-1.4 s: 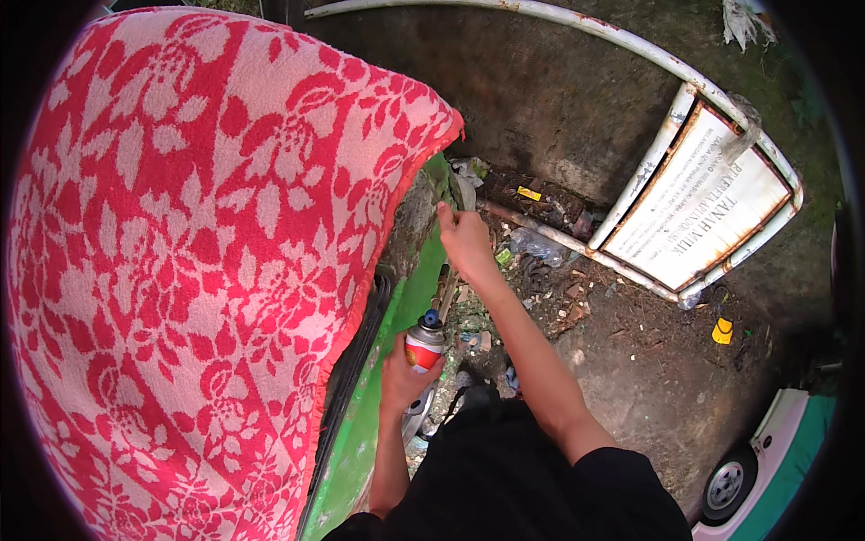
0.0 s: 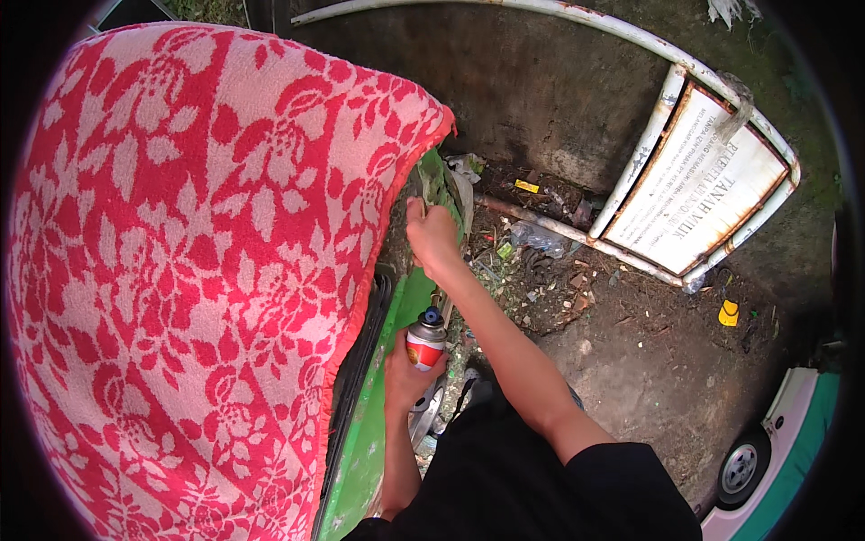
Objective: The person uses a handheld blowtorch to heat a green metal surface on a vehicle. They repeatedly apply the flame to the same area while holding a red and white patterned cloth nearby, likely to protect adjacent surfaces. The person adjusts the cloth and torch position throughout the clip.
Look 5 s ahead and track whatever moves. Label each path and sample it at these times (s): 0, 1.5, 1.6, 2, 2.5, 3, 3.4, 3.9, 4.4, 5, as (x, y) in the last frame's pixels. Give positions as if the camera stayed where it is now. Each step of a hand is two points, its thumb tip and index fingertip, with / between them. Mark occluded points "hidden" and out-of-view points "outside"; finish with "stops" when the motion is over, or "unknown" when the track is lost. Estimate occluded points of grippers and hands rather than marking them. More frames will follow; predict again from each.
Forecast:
blowtorch with red and white gas canister: (426, 342) (435, 344) (436, 340) (438, 343) (427, 317) (426, 301) (431, 301) (425, 296) (419, 297) (421, 308)
metal scraper: (419, 187) (419, 179) (421, 172) (461, 187) (534, 216) (512, 233) (493, 240) (487, 240) (472, 239) (456, 245)
left hand: (447, 355)/(415, 326) (454, 358)/(425, 333) (455, 354)/(426, 327) (455, 357)/(428, 332) (451, 333)/(417, 307) (450, 314)/(412, 293) (455, 313)/(417, 293) (448, 309)/(409, 286) (444, 311)/(406, 287) (443, 322)/(407, 297)
right hand: (408, 190)/(413, 226) (411, 184)/(416, 211) (418, 175)/(421, 200) (470, 197)/(471, 222) (541, 227)/(536, 252) (512, 241)/(509, 267) (500, 242)/(499, 269) (491, 241)/(491, 267) (480, 242)/(480, 268) (461, 252)/(460, 270)

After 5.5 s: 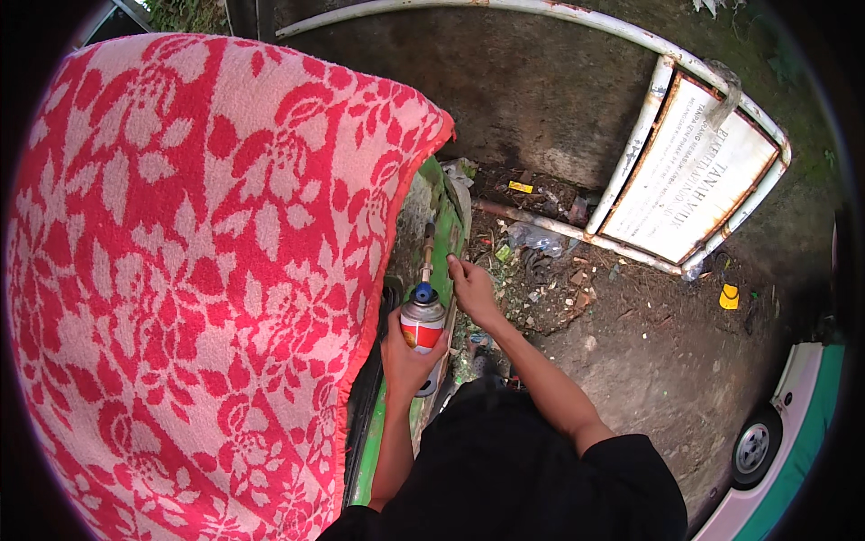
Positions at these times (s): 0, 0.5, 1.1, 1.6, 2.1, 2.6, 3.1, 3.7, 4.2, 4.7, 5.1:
blowtorch with red and white gas canister: (423, 321) (417, 325) (416, 322) (415, 322) (415, 322) (417, 324) (417, 324) (421, 327) (419, 325) (421, 336) (424, 341)
metal scraper: (451, 243) (441, 241) (442, 230) (445, 230) (442, 233) (444, 225) (444, 226) (441, 223) (450, 225) (457, 218) (443, 215)
left hand: (444, 334)/(411, 311) (440, 338)/(406, 311) (438, 334)/(407, 309) (439, 335)/(408, 310) (442, 333)/(407, 306) (443, 335)/(408, 308) (447, 335)/(410, 311) (449, 337)/(412, 313) (446, 338)/(409, 311) (443, 346)/(412, 323) (450, 352)/(413, 329)
right hand: (450, 256)/(451, 277) (442, 249)/(447, 272) (442, 243)/(451, 263) (446, 239)/(457, 261) (444, 240)/(456, 262) (446, 236)/(460, 257) (444, 239)/(458, 259) (444, 237)/(456, 256) (444, 236)/(450, 259) (456, 227)/(463, 253) (449, 228)/(456, 256)

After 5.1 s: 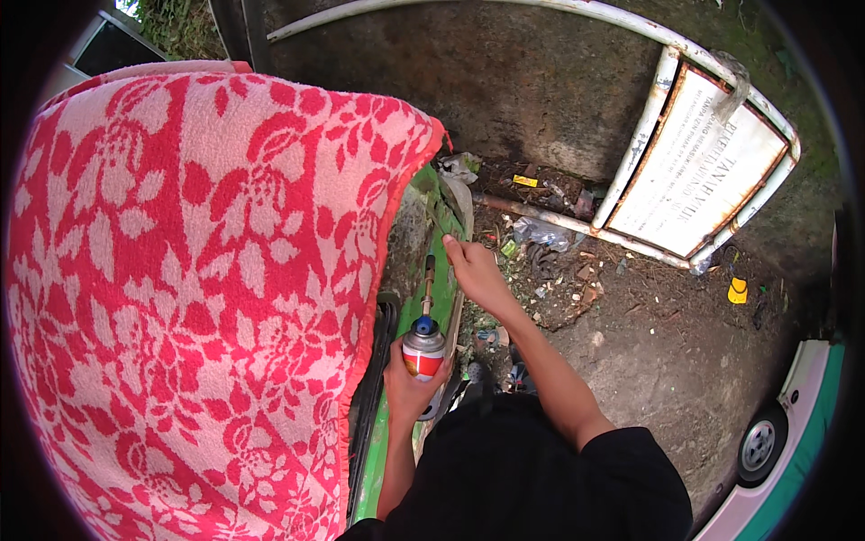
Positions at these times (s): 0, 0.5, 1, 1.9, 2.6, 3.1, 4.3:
blowtorch with red and white gas canister: (423, 350) (429, 355) (432, 331) (427, 308) (430, 334) (443, 343) (440, 352)
metal scraper: (439, 223) (430, 219) (500, 215) (472, 251) (467, 226) (435, 217) (431, 214)
left hand: (448, 361)/(412, 338) (451, 367)/(416, 344) (458, 343)/(417, 320) (450, 319)/(412, 299) (453, 345)/(414, 321) (461, 354)/(425, 333) (459, 363)/(423, 341)
right hand: (445, 238)/(454, 264) (432, 227)/(448, 259) (508, 230)/(514, 267) (483, 267)/(483, 287) (477, 244)/(478, 264) (441, 231)/(446, 263) (435, 229)/(448, 260)

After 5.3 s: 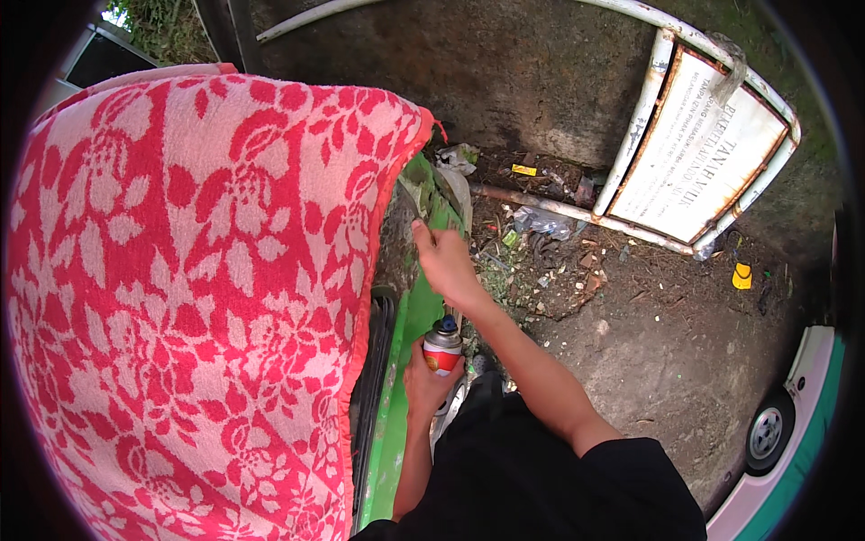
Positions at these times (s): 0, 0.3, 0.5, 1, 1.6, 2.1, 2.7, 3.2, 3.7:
metal scraper: (411, 208) (409, 209) (414, 201) (429, 190) (430, 185) (413, 199) (408, 209) (411, 198) (480, 193)
left hand: (462, 360)/(424, 337) (462, 354)/(426, 331) (463, 353)/(429, 327) (463, 348)/(429, 322) (464, 350)/(430, 323) (466, 348)/(435, 321) (464, 357)/(429, 330) stops
right hand: (415, 222)/(422, 260) (413, 225)/(415, 263) (412, 219)/(412, 257) (428, 200)/(429, 234) (424, 203)/(424, 244) (413, 211)/(416, 251) (415, 211)/(419, 252) (418, 201)/(424, 236) (492, 206)/(496, 243)

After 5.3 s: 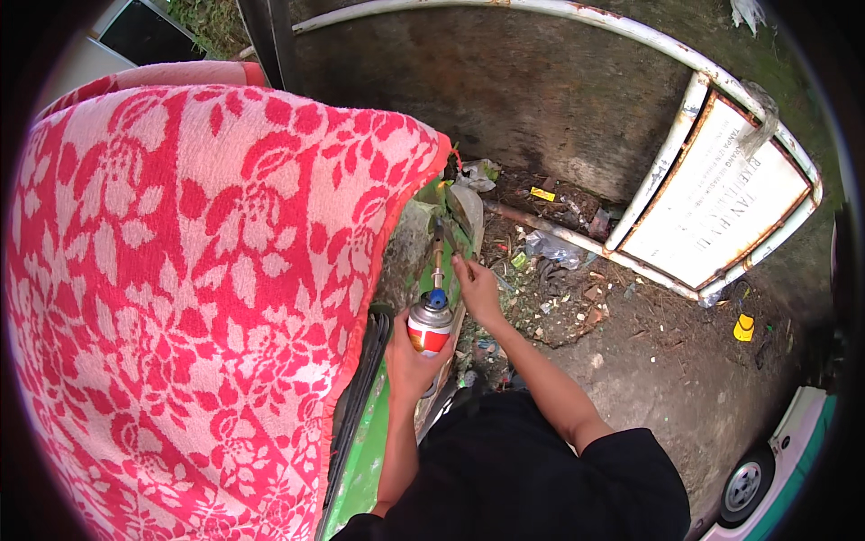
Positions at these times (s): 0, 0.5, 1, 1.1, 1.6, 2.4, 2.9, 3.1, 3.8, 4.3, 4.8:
blowtorch with red and white gas canister: (430, 325) (434, 343) (438, 333) (437, 338) (434, 333) (425, 335) (430, 341) (428, 339) (429, 350) (431, 351) (425, 343)
metal scraper: (450, 241) (445, 215) (447, 208) (456, 243) (447, 241) (445, 230) (445, 237) (445, 235) (445, 228) (448, 201) (447, 223)
left hand: (452, 338)/(412, 309) (459, 355)/(417, 324) (467, 350)/(425, 314) (465, 352)/(423, 316) (462, 348)/(420, 316) (456, 352)/(416, 322) (457, 351)/(416, 321) (458, 351)/(416, 321) (457, 360)/(416, 331) (458, 363)/(417, 332) (452, 352)/(413, 326)
right hand: (455, 256)/(459, 271) (443, 228)/(449, 249) (449, 227)/(453, 248) (448, 252)/(458, 274) (446, 256)/(456, 275) (451, 251)/(466, 275) (447, 256)/(461, 276) (448, 256)/(461, 276) (447, 247)/(458, 270) (446, 224)/(455, 247) (450, 246)/(465, 267)

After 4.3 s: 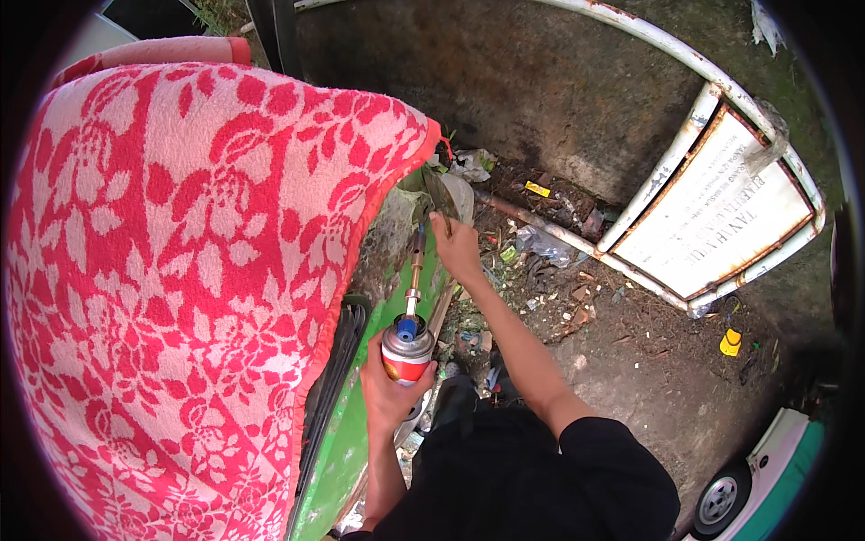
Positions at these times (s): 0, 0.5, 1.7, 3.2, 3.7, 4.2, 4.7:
blowtorch with red and white gas canister: (407, 352) (401, 343) (400, 332) (421, 347) (426, 349) (426, 341) (429, 342)
metal scraper: (435, 196) (432, 219) (443, 203) (436, 192) (437, 179) (431, 192) (434, 180)
left hand: (435, 365)/(393, 332) (429, 354)/(390, 325) (424, 351)/(387, 318) (446, 357)/(409, 336) (450, 362)/(411, 334) (449, 357)/(410, 321) (451, 358)/(415, 326)
right hand: (431, 219)/(440, 244) (434, 243)/(448, 265) (446, 221)/(462, 250) (437, 204)/(453, 239) (437, 186)/(453, 217) (435, 198)/(451, 233) (431, 184)/(439, 215)

